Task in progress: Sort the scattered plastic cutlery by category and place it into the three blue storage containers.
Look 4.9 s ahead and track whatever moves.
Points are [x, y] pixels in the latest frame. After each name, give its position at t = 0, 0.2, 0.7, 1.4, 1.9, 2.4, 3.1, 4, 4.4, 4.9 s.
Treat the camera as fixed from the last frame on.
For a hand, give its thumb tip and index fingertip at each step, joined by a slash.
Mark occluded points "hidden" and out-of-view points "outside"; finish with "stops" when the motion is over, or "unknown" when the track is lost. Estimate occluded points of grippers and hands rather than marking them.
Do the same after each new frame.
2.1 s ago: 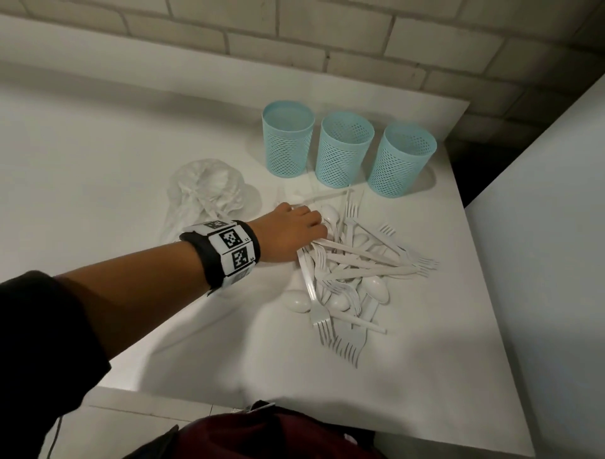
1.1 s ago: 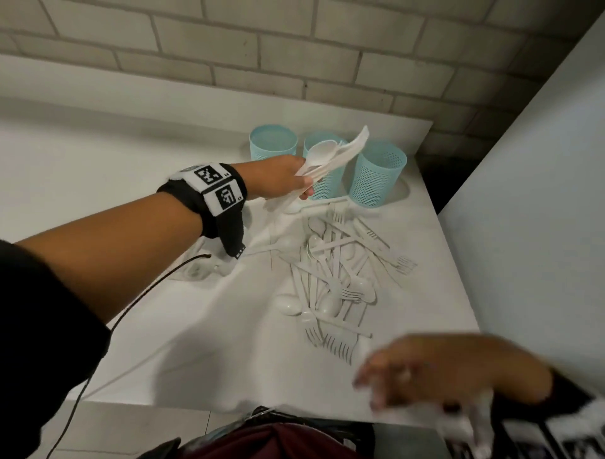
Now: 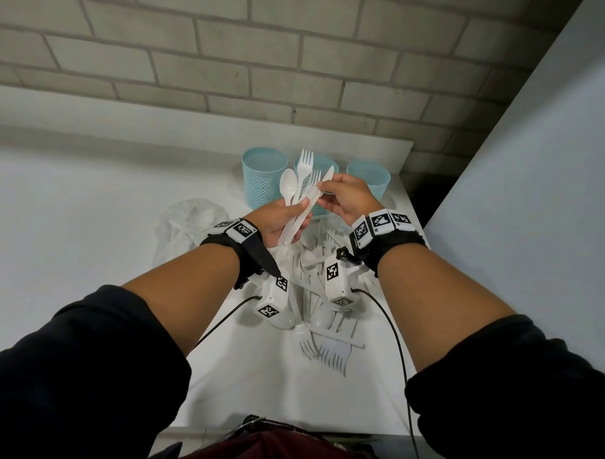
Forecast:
white plastic spoon: [288, 196] [286, 194] [287, 191] [276, 182] [260, 176] [229, 172] [229, 172] [301, 197] [305, 200] [283, 195]
white plastic knife: [310, 203] [319, 204] [338, 213] [390, 184] [323, 195] [317, 129] [279, 157] [271, 165] stops
white plastic knife: hidden hidden hidden [334, 199] [309, 203] [321, 117] [283, 158] [276, 163] stops
white plastic fork: [301, 185] [298, 179] [302, 180] [294, 170] [273, 159] [237, 152] [241, 156] [325, 188] [329, 193] [358, 129]
white plastic fork: [306, 196] [305, 193] [309, 194] [296, 189] [275, 178] [244, 171] [245, 176] [316, 193] [320, 194] [356, 135]
left hand: [308, 199]/[311, 205] [308, 200]/[312, 200] [317, 199]/[317, 198] [304, 198]/[303, 194] [284, 176]/[288, 178] [247, 174]/[253, 168] [238, 161]/[256, 168] [320, 185]/[333, 196] [322, 189]/[335, 203] [296, 172]/[310, 188]
right hand: [319, 185]/[320, 181] [335, 184]/[328, 180] [320, 178]/[320, 190] [378, 179]/[372, 180] [307, 183]/[304, 211] [316, 109]/[310, 106] [274, 125]/[281, 115] [339, 159]/[330, 156] [332, 176]/[326, 165] [370, 121]/[372, 111]

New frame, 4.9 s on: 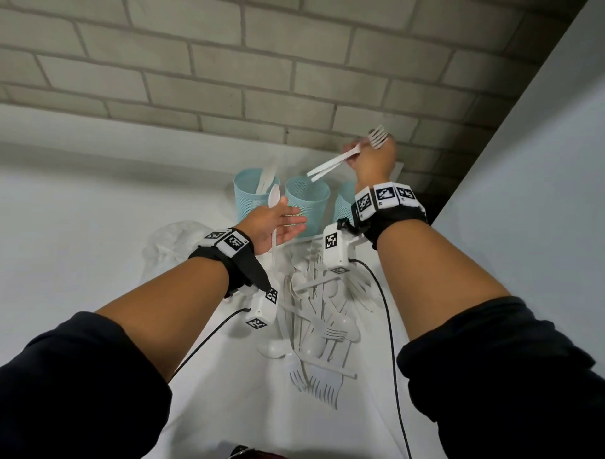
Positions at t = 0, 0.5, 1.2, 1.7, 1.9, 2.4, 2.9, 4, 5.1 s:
white plastic spoon: [274, 218] [280, 220] [312, 214] [385, 162] [379, 189] [351, 195] stops
white plastic fork: [350, 153] [322, 185] [307, 191] stops
white plastic fork: [348, 159] [324, 188] [312, 192] stops
left hand: [288, 196]/[301, 212] [271, 170]/[289, 204] [300, 172]/[327, 203] [292, 225]/[289, 236] [279, 260]/[261, 249] [264, 305]/[244, 256] [271, 281]/[253, 275] [251, 268]/[255, 255] [266, 270]/[273, 262]
right hand: [361, 146]/[363, 137] [332, 169]/[328, 159] [320, 190]/[316, 200] [420, 154]/[419, 155] [400, 164]/[399, 167] [303, 236]/[301, 244] [280, 256]/[290, 245] [286, 246]/[290, 250] [326, 264]/[341, 260]

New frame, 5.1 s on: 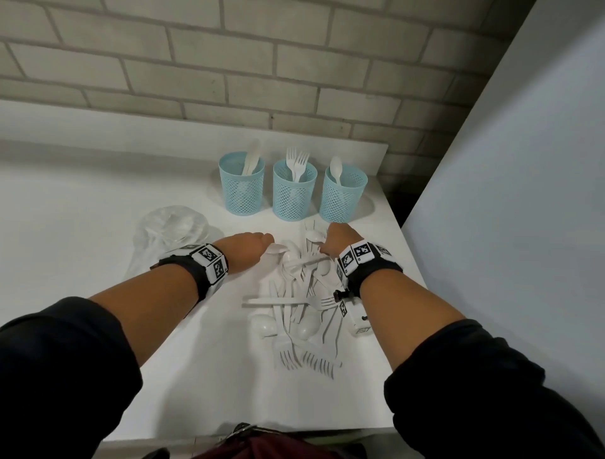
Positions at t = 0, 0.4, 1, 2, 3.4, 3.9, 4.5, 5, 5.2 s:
white plastic spoon: hidden [263, 222] [282, 208] [284, 201] [236, 189] [209, 192] [265, 191] [296, 204] [301, 201]
white plastic spoon: hidden hidden [341, 189] [323, 190] [267, 174] [240, 175] [299, 166] [316, 185] [321, 184]
white plastic knife: hidden hidden [334, 188] [313, 184] [279, 142] [259, 157] [254, 162] stops
white plastic knife: hidden hidden [291, 205] [295, 200] [244, 185] [217, 190] [274, 186] [281, 192] [283, 195]
pair of white plastic forks: hidden hidden [335, 229] [298, 232] [253, 222] [232, 226] [270, 222] [290, 234] [291, 236]
left hand: [257, 252]/[263, 245] [267, 222]/[264, 219] [297, 209]/[300, 208] [293, 195]/[304, 202] [252, 181]/[257, 190] [224, 182]/[232, 191] [280, 182]/[294, 195] [313, 198]/[314, 222] [313, 203]/[314, 225]
right hand: [315, 244]/[330, 240] [307, 235]/[316, 240] [334, 189]/[323, 193] [297, 191]/[299, 185] [292, 116]/[289, 120] [263, 141]/[263, 151] [298, 141]/[299, 136] [300, 184]/[303, 180] [307, 180]/[312, 180]

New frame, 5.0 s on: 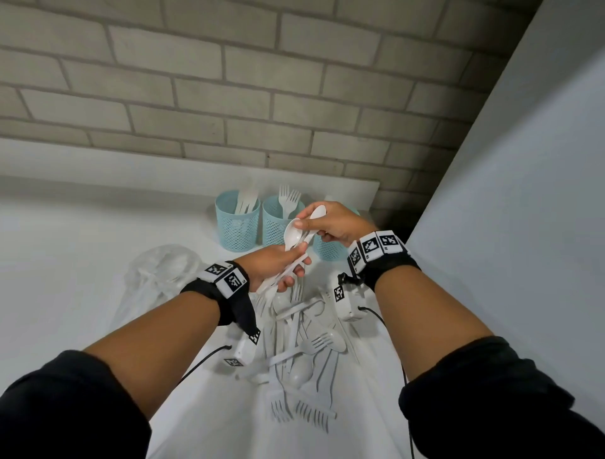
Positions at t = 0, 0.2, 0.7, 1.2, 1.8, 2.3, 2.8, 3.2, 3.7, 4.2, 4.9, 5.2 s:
white plastic spoon: [290, 244] [295, 242] [361, 174] [342, 204] hidden hidden [346, 212] stops
white plastic spoon: [310, 225] [314, 225] [372, 178] [348, 209] hidden hidden [352, 217] stops
white plastic knife: [276, 232] [278, 235] [284, 241] [277, 237] [279, 238] [274, 237] [266, 238] [260, 232] [254, 232] [253, 211] [226, 192] [224, 158]
pair of white plastic forks: [284, 274] [285, 276] [278, 257] [280, 255] [285, 249] [281, 246] [277, 241] [297, 230] [284, 233] [318, 175] [293, 205] [293, 205]
left hand: [307, 239]/[308, 262] [307, 244]/[308, 265] [291, 220]/[303, 238] [288, 230]/[295, 230] [283, 226]/[301, 233] [282, 229]/[293, 236] [273, 219]/[290, 231] [273, 226]/[282, 234] [258, 217]/[275, 230] [256, 197]/[272, 205] [223, 171]/[232, 161] [219, 147]/[222, 132]
right hand: [294, 225]/[297, 221] [302, 220]/[306, 220] [387, 146]/[384, 149] [333, 177]/[341, 176] [291, 209]/[299, 213] [296, 215]/[297, 218] [284, 210]/[289, 223] [318, 202]/[322, 224] [278, 216]/[286, 235] [311, 169]/[304, 173] [289, 189]/[294, 174] [316, 178]/[314, 167]

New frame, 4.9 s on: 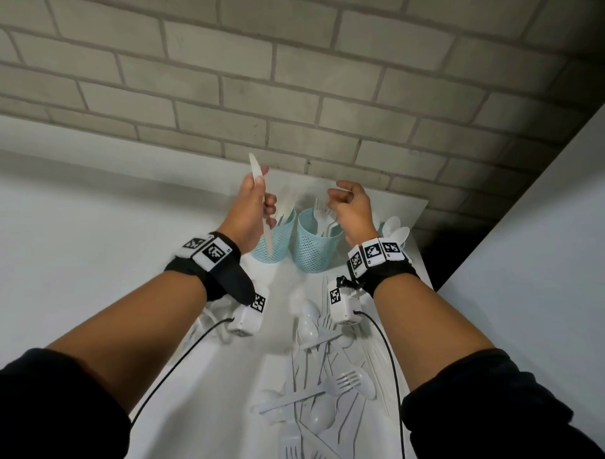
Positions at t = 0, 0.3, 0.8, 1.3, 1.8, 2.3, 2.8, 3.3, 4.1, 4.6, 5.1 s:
white plastic knife: [262, 203] [263, 166] [279, 213] [279, 213] [279, 213] [279, 213] hidden hidden hidden hidden hidden
white plastic knife: hidden hidden hidden hidden hidden hidden [352, 286] [361, 291] [335, 270] [332, 274] [329, 266]
white plastic knife: hidden hidden hidden hidden hidden hidden hidden [364, 291] [330, 264] [327, 267] [319, 264]
white plastic knife: hidden hidden hidden hidden hidden hidden hidden hidden [324, 271] [325, 263] [321, 256]
white plastic spoon: hidden hidden hidden hidden hidden hidden hidden [313, 304] [323, 255] [321, 250] [309, 251]
white plastic forks: hidden hidden hidden hidden hidden hidden [290, 293] [275, 276] [290, 283] [305, 293] [299, 288]
pile of white plastic cutlery: [323, 380] [323, 380] [323, 380] [323, 380] [329, 373] [319, 341] [318, 342] [314, 352] stops
left hand: [261, 180]/[271, 170] [259, 154]/[264, 138] [278, 196]/[262, 205] [311, 399]/[295, 328] [306, 434]/[306, 354] [295, 370]/[286, 312] [295, 318]/[302, 294] [295, 268]/[299, 273] [302, 253]/[316, 260] [325, 271]/[337, 279] [321, 272]/[328, 272]
right hand: [329, 203]/[336, 187] [360, 195]/[359, 183] [351, 243]/[344, 244] [353, 353]/[382, 346] [351, 325]/[360, 327] [332, 318]/[335, 305] [338, 292]/[334, 287] [342, 275]/[337, 279] [321, 254]/[308, 248] [320, 238]/[307, 241] [339, 240]/[326, 240]

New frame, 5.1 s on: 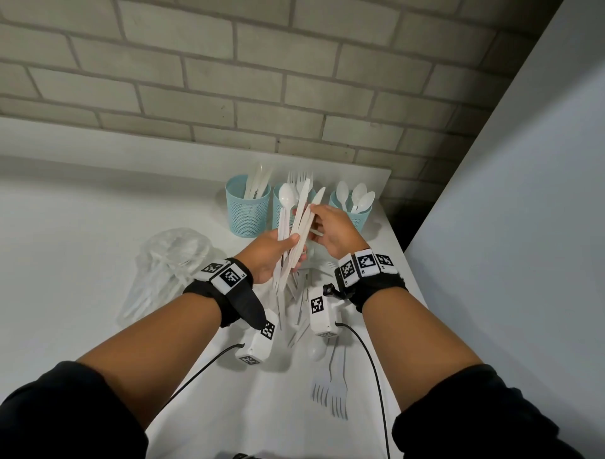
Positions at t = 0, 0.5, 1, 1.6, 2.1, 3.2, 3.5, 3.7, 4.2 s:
white plastic knife: [305, 227] [324, 224] [347, 188] [336, 220] [299, 199] [265, 155] [260, 187] stops
white plastic knife: [296, 225] [290, 247] [307, 226] [325, 210] [303, 201] [261, 143] [255, 184] stops
white plastic knife: [298, 218] [296, 219] [285, 215] [283, 206] [290, 225] [258, 144] [251, 183] stops
white plastic spoon: [286, 216] [288, 215] [284, 212] [258, 203] [267, 205] [225, 196] [234, 197] [247, 195] [319, 209]
white plastic forks: [280, 251] [271, 247] [254, 245] [255, 237] [257, 237] [216, 227] [220, 231] [233, 228] [290, 232]
left hand: [299, 234]/[305, 234] [297, 232]/[301, 232] [283, 230]/[286, 231] [269, 216]/[285, 222] [275, 219]/[285, 226] [221, 197]/[237, 199] [227, 201]/[245, 205] [244, 201]/[255, 203] [286, 197]/[309, 216]
right hand: [312, 205]/[301, 206] [306, 205]/[309, 217] [341, 186]/[330, 207] [323, 208]/[319, 219] [303, 207]/[299, 209] [252, 146]/[245, 149] [251, 151]/[260, 137] [251, 148]/[258, 135] [320, 179]/[321, 174]

